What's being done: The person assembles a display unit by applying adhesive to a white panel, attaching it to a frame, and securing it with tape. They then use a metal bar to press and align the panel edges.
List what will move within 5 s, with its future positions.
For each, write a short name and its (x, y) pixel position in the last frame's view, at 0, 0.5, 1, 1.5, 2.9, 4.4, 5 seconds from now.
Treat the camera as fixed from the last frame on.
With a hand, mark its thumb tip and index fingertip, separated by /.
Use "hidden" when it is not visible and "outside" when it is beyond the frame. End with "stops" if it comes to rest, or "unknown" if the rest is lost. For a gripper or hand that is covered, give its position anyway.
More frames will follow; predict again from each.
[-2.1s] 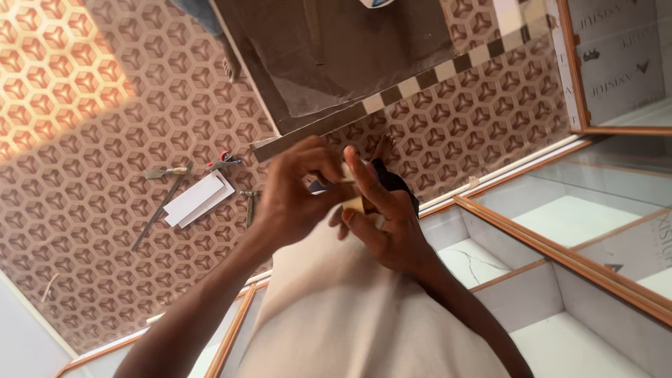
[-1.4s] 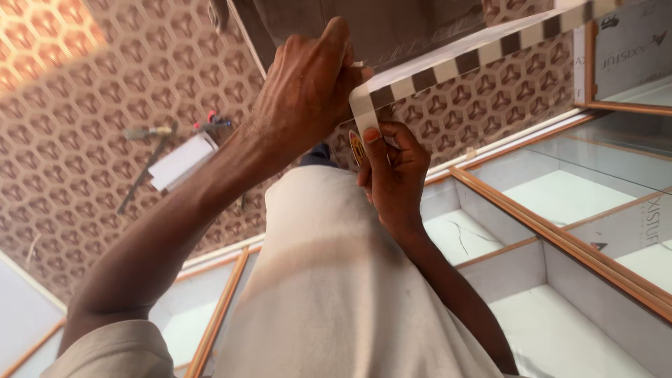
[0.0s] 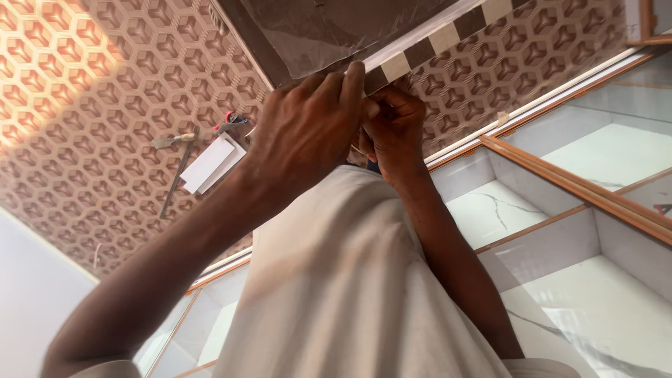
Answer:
roll of masking tape: (365, 142) (347, 164) (336, 223) (332, 161) (339, 156) (283, 178) (280, 163)
left hand: (370, 104)/(351, 68) (362, 90)/(345, 83) (341, 211)/(317, 177) (310, 78)/(284, 93) (329, 121)/(308, 118) (266, 113)/(246, 126) (285, 116)/(273, 123)
right hand: (358, 102)/(357, 110) (363, 120)/(350, 119) (345, 236)/(349, 169) (336, 145)/(345, 137) (333, 123)/(333, 134) (287, 173)/(305, 156) (287, 151)/(285, 163)

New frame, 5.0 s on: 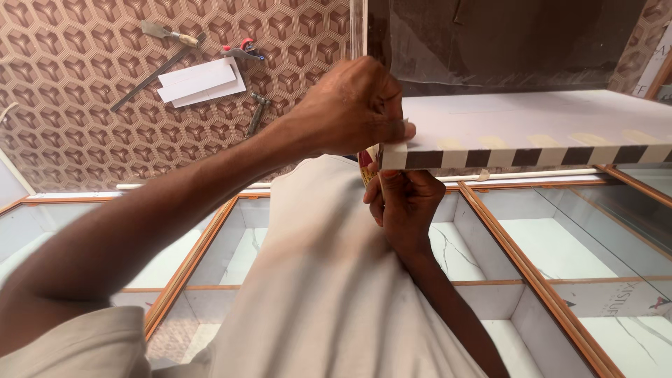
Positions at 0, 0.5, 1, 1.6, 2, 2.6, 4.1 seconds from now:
roll of masking tape: (372, 170) (370, 166) (378, 185) (362, 186) (429, 210) (516, 152) outside
left hand: (409, 133)/(390, 131) (402, 142)/(383, 118) (401, 165)/(402, 138) (401, 160)/(386, 137) (399, 159)/(416, 147) (399, 157)/(402, 131) (626, 158)/(654, 130)
right hand: (389, 165)/(375, 171) (382, 164)/(369, 166) (380, 164)/(373, 169) (400, 158)/(384, 157) (468, 197)/(451, 185) (413, 175)/(443, 145) outside

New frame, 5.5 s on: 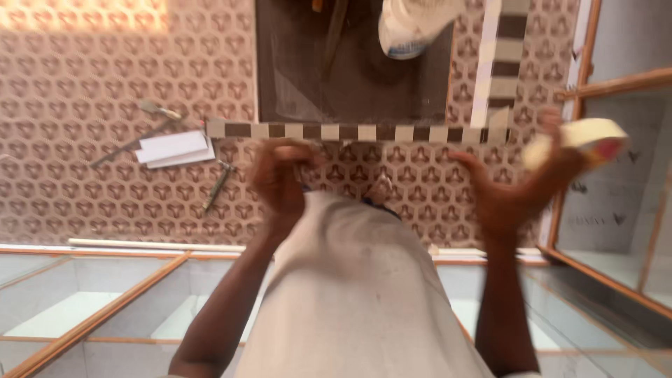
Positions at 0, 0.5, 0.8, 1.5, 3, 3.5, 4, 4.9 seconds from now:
roll of masking tape: (578, 146) (433, 119) (571, 149) (567, 188) (282, 187) (278, 190) (271, 173) (443, 159)
left hand: (291, 143)/(307, 143) (202, 177)/(235, 186) (228, 165)/(251, 173) (253, 163)/(231, 147) (246, 101)/(237, 113) (261, 119)/(252, 123) (250, 107)/(265, 109) (259, 128)/(255, 127)
right hand: (434, 155)/(542, 130) (298, 149)/(362, 89) (414, 147)/(505, 109) (494, 149)/(589, 137) (237, 153)/(260, 157) (251, 144)/(245, 156) (250, 141)/(246, 148) (344, 163)/(400, 133)

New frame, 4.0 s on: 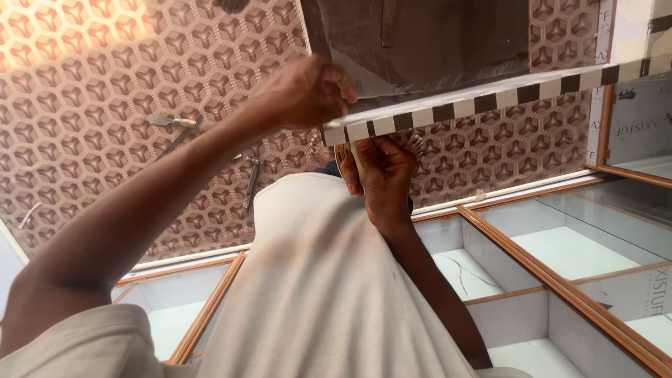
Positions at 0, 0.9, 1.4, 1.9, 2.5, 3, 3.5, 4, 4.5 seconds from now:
roll of masking tape: (348, 163) (569, 105) (424, 5) (457, 33) stops
left hand: (347, 102)/(357, 99) (360, 123)/(356, 123) (355, 120)/(357, 109) (355, 171)/(323, 140) (327, 167)/(304, 143) (322, 181)/(317, 197) (285, 255)/(290, 263) (269, 285)/(267, 276) (130, 270)/(127, 266)
right hand: (360, 140)/(355, 148) (523, 143)/(594, 93) (358, 100)/(365, 21) (492, 106)/(525, 63) (648, 102)/(635, 73) outside (354, 166)/(339, 134) (185, 187)/(190, 170) (192, 166)/(191, 159)

